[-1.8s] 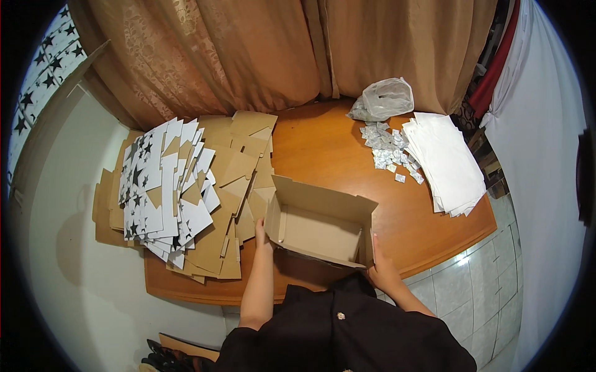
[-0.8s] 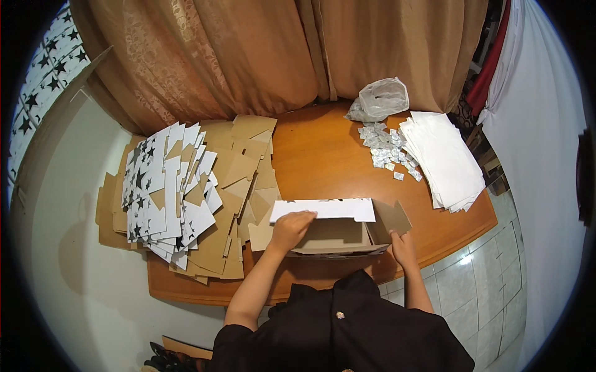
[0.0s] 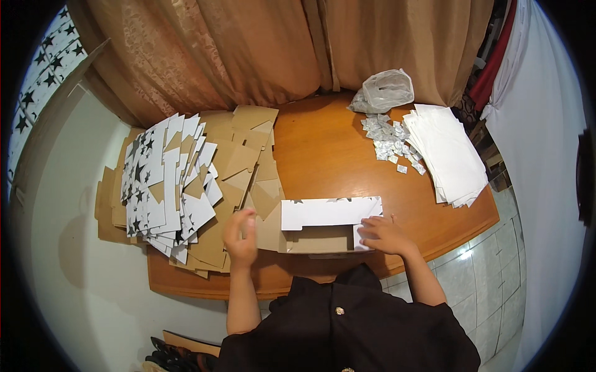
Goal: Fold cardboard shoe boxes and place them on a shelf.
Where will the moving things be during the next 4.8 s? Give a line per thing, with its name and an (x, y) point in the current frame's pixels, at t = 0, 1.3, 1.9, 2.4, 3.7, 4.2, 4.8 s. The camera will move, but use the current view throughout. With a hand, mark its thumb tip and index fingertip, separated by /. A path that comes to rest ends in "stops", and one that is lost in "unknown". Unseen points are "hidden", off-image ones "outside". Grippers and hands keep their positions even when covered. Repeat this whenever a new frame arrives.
star-patterned cardboard shoe box: (329, 226) (330, 227) (329, 224) (334, 199) (361, 222) (341, 211) (331, 212)
left hand: (250, 221)/(251, 209) (309, 258)/(309, 235) (278, 240)/(278, 246) (313, 228)/(298, 202) (385, 192)/(381, 188) (313, 198)/(315, 184) (285, 232)/(288, 216)
right hand: (364, 244)/(362, 231) (353, 252)/(354, 237) (361, 236)/(373, 215) (366, 231)/(363, 217) (412, 225)/(420, 206) (382, 190)/(382, 183) (378, 223)/(378, 208)

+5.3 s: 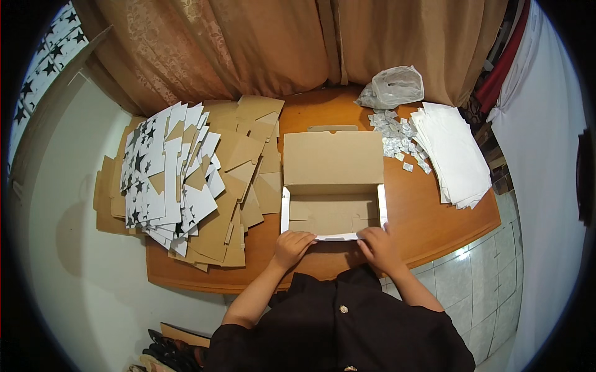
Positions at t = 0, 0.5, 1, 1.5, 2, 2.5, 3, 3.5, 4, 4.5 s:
white tissue paper sheet: (453, 153) (453, 153) (455, 152) (456, 153) (457, 152) (456, 156) (456, 159) (399, 180) (343, 187) (329, 195)
left hand: (314, 243)/(313, 238) (307, 231)/(307, 225) (304, 219)/(305, 216) (311, 217)/(313, 214) (327, 214)/(327, 212) (368, 210)/(368, 205) (386, 216)/(386, 213) (379, 177)/(367, 174) (312, 192)/(305, 182) (346, 225)/(351, 211)
right hand: (364, 241)/(365, 230) (410, 193)/(411, 189) (447, 199)/(447, 197) (450, 197)/(450, 198) (444, 183)/(451, 193) (446, 177)/(454, 186) (441, 207)/(447, 204) (365, 225)/(369, 220) (340, 250)/(342, 226) (341, 244)/(338, 225)

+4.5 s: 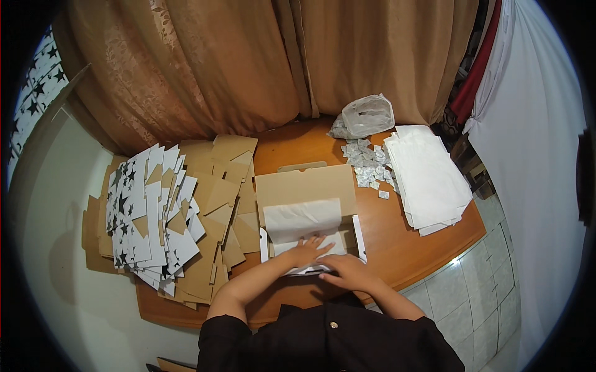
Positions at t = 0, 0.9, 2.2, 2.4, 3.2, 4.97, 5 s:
star-patterned cardboard shoe box: (310, 232) (312, 237) (311, 239) (311, 237) (315, 241) stops
white tissue paper sheet: (306, 232) (311, 246) (307, 248) (307, 248) (312, 246) (318, 244) (317, 243)
left hand: (327, 258)/(332, 243) (322, 253)/(325, 246) (311, 280)/(318, 273) (311, 279)/(317, 272) (322, 278)/(324, 265) (295, 236)/(292, 235) (294, 235)/(291, 234)
right hand: (322, 280)/(318, 261) (376, 210)/(377, 206) (331, 267)/(324, 256) (328, 271)/(328, 269) (333, 254)/(336, 255) (347, 259)/(353, 244) (347, 260)/(354, 246)

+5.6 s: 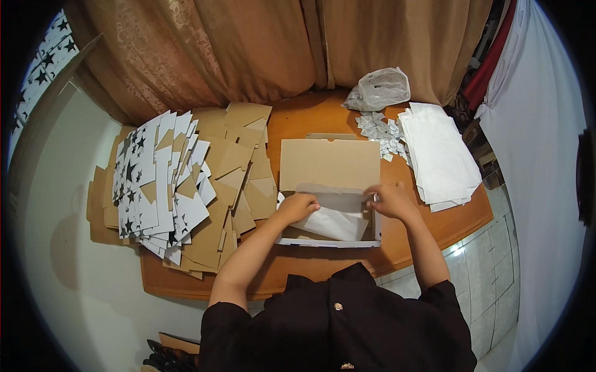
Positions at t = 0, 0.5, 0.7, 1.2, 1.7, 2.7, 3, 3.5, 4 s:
star-patterned cardboard shoe box: (330, 206) (330, 206) (330, 206) (330, 206) (330, 206) (325, 213) (320, 221) stops
white tissue paper sheet: (330, 215) (330, 220) (329, 223) (327, 223) (322, 219) (317, 226) stops
left hand: (319, 209)/(316, 208) (310, 215)/(308, 209) (310, 206)/(312, 199) (311, 233)/(308, 223) (319, 259)/(315, 253) (314, 256)/(314, 253) (323, 247)/(318, 248) (340, 263)/(328, 266) (332, 241)/(332, 238)
right hand: (370, 209)/(366, 201) (359, 205)/(359, 208) (358, 217)/(357, 220) (357, 222)/(361, 226) (357, 194)/(359, 200) (350, 230)/(350, 229) (353, 226)/(353, 223) (349, 237)/(349, 234) (355, 233)/(354, 230)

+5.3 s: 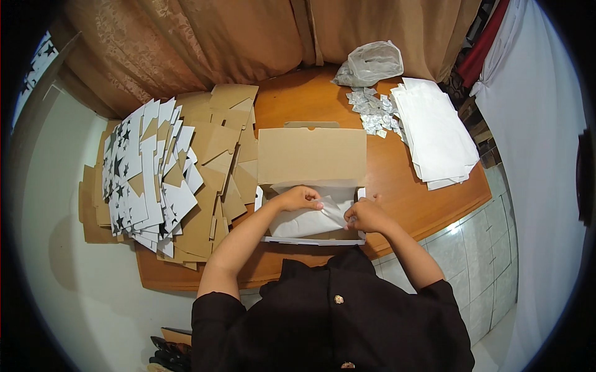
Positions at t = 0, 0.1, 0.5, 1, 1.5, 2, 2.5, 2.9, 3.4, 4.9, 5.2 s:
left hand: (323, 208)/(321, 209) (324, 207)/(321, 207) (330, 227)/(341, 216) (285, 220)/(285, 222) (281, 229)/(282, 215) (269, 190)/(262, 184) (288, 245)/(285, 240) (299, 244)/(303, 237) (309, 240)/(306, 232) (302, 245)/(298, 237) (293, 239)/(299, 231)
right hand: (346, 230)/(350, 225) (350, 231)/(353, 225) (346, 200)/(348, 189) (347, 223)/(340, 222) (343, 189)/(339, 182) (362, 157)/(367, 146) (355, 237)/(362, 203) (340, 242)/(341, 219) (332, 226)/(333, 203) (339, 235)/(324, 225) (341, 231)/(328, 226)

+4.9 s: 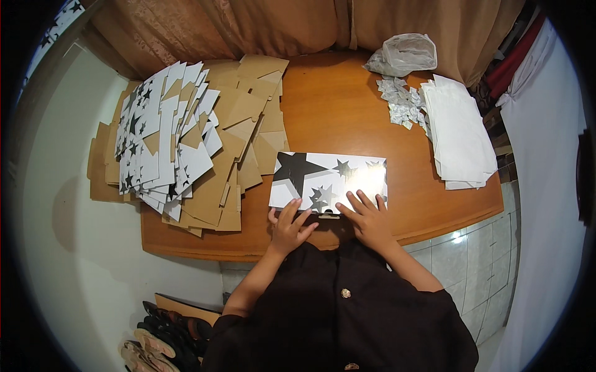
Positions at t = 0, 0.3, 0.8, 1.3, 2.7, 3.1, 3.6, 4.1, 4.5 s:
star-patterned cardboard shoe box: (329, 184) (331, 183) (335, 177) (335, 176) (337, 173) (332, 175) (340, 204) (327, 206) (144, 264)
left hand: (314, 224)/(311, 215) (305, 216)/(313, 209) (330, 212)/(322, 206) (332, 209)/(325, 204) (332, 206)/(333, 201) (332, 208)/(333, 204) (324, 239)/(314, 228) (310, 251)/(302, 219) outside/(146, 332)
right hand: (353, 218)/(340, 206) (356, 215)/(343, 207) (344, 215)/(346, 211) (345, 215)/(344, 209) (350, 204)/(352, 200) (363, 156)/(368, 135) (393, 203)/(390, 203) (358, 271)/(374, 222) (265, 343)/(268, 297)

